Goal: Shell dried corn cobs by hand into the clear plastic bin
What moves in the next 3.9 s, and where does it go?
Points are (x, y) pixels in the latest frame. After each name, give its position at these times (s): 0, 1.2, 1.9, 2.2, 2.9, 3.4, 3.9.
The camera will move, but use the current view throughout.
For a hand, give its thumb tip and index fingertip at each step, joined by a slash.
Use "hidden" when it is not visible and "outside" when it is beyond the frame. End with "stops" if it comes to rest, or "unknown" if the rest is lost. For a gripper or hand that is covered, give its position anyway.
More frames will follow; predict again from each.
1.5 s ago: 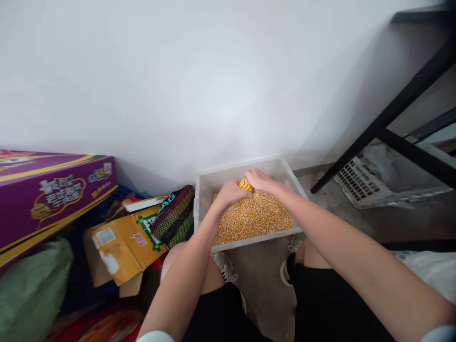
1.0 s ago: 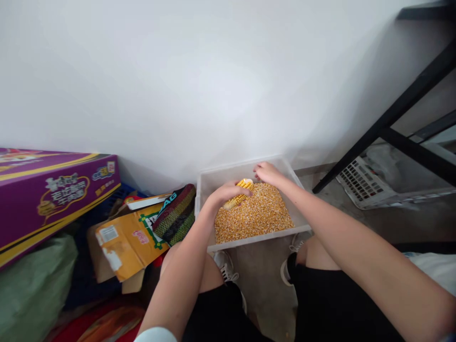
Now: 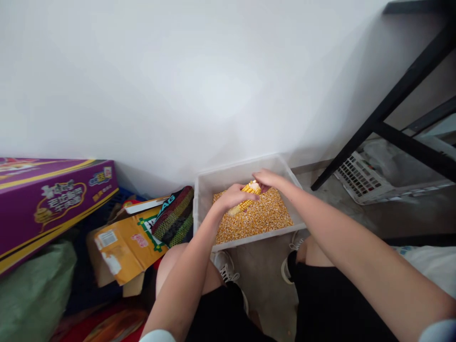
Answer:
dried yellow corn cob: (244, 197) (239, 187) (235, 184) (231, 183) (230, 184) stops
left hand: (256, 199)/(256, 198) (246, 194)/(240, 184) (235, 192)/(236, 178) (233, 190)/(234, 170) (231, 192)/(234, 174) stops
right hand: (253, 175)/(253, 184) (240, 176)/(243, 186) (237, 173)/(240, 183) (237, 170)/(237, 182) (236, 173)/(237, 184) stops

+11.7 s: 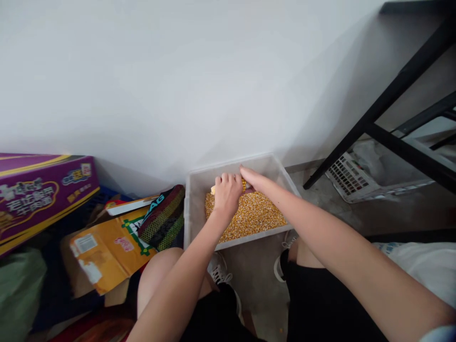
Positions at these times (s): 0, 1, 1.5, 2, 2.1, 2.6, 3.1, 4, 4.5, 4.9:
dried yellow corn cob: (231, 187) (237, 181) (240, 178) (239, 178) (240, 176) (247, 179) (239, 176) (238, 173) (234, 173) (234, 173)
left hand: (234, 188)/(236, 183) (241, 188)/(235, 179) (239, 186)/(236, 177) (239, 187)/(237, 177) (238, 186)/(237, 176) (243, 186)/(245, 172) (242, 185)/(239, 175) (238, 183)/(235, 173) (237, 183)/(232, 175) (236, 185)/(233, 176)

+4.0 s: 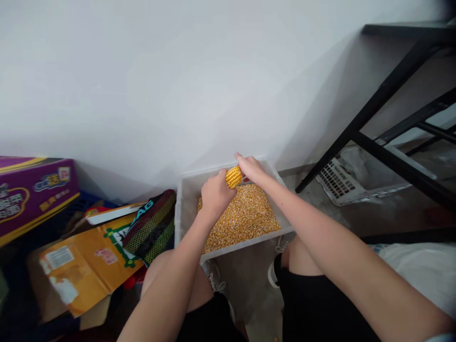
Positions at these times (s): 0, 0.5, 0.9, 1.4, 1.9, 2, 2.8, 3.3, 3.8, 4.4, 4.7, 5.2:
left hand: (232, 188)/(229, 178) (231, 188)/(226, 179) (230, 190)/(227, 181) (234, 188)/(227, 182) (233, 188)/(228, 183) (233, 189)/(228, 183) (232, 190)/(226, 181) (236, 180)/(229, 168) (230, 183)/(228, 174) (225, 181)/(229, 169) (223, 183)/(233, 169) (221, 186)/(229, 173)
right hand: (236, 154)/(237, 169) (232, 161)/(235, 172) (234, 162)/(238, 176) (229, 163)/(234, 177) (231, 166)/(232, 175) (231, 167)/(233, 177) (240, 174)/(233, 171) (238, 160)/(236, 172) (238, 171)/(234, 173) (238, 168)/(238, 177) (233, 176)/(237, 180) (231, 172)/(232, 181)

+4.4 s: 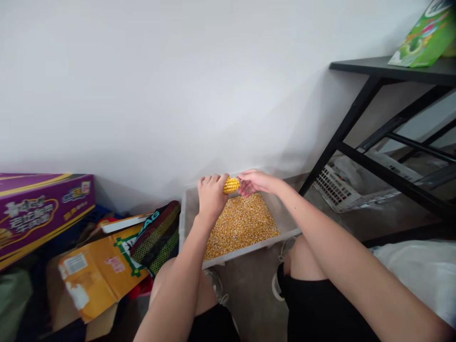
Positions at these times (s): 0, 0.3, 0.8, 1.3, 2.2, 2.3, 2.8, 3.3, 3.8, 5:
dried yellow corn cob: (227, 185) (225, 187) (227, 190) (229, 192) (228, 199) (227, 199) (228, 201) (229, 204) (230, 191) (224, 186)
left hand: (225, 189)/(229, 179) (223, 190)/(232, 178) (222, 194)/(228, 182) (225, 196)/(231, 185) (222, 201)/(233, 193) (222, 202)/(232, 194) (224, 205)/(231, 200) (221, 207)/(236, 199) (227, 196)/(237, 183) (233, 181)/(218, 169)
right hand: (236, 177)/(236, 185) (232, 184)/(235, 187) (230, 181)/(232, 189) (236, 179)/(237, 191) (232, 193)/(240, 203) (232, 194)/(240, 204) (231, 197)/(237, 204) (236, 204)/(239, 207) (237, 193)/(232, 194) (228, 195)/(228, 197)

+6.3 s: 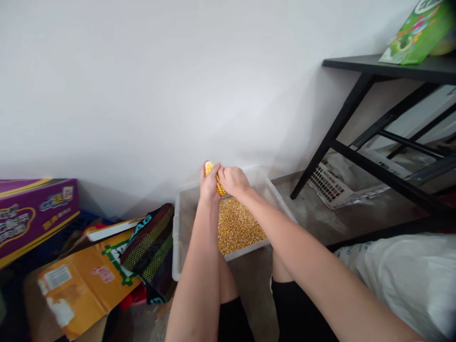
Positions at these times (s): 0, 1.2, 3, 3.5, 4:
dried yellow corn cob: (215, 180) (232, 183) (239, 170) (237, 173) (245, 175)
right hand: (219, 168)/(222, 178) (228, 159)/(226, 173) (240, 153)/(240, 157) (237, 160)/(237, 163) (248, 161)/(248, 164)

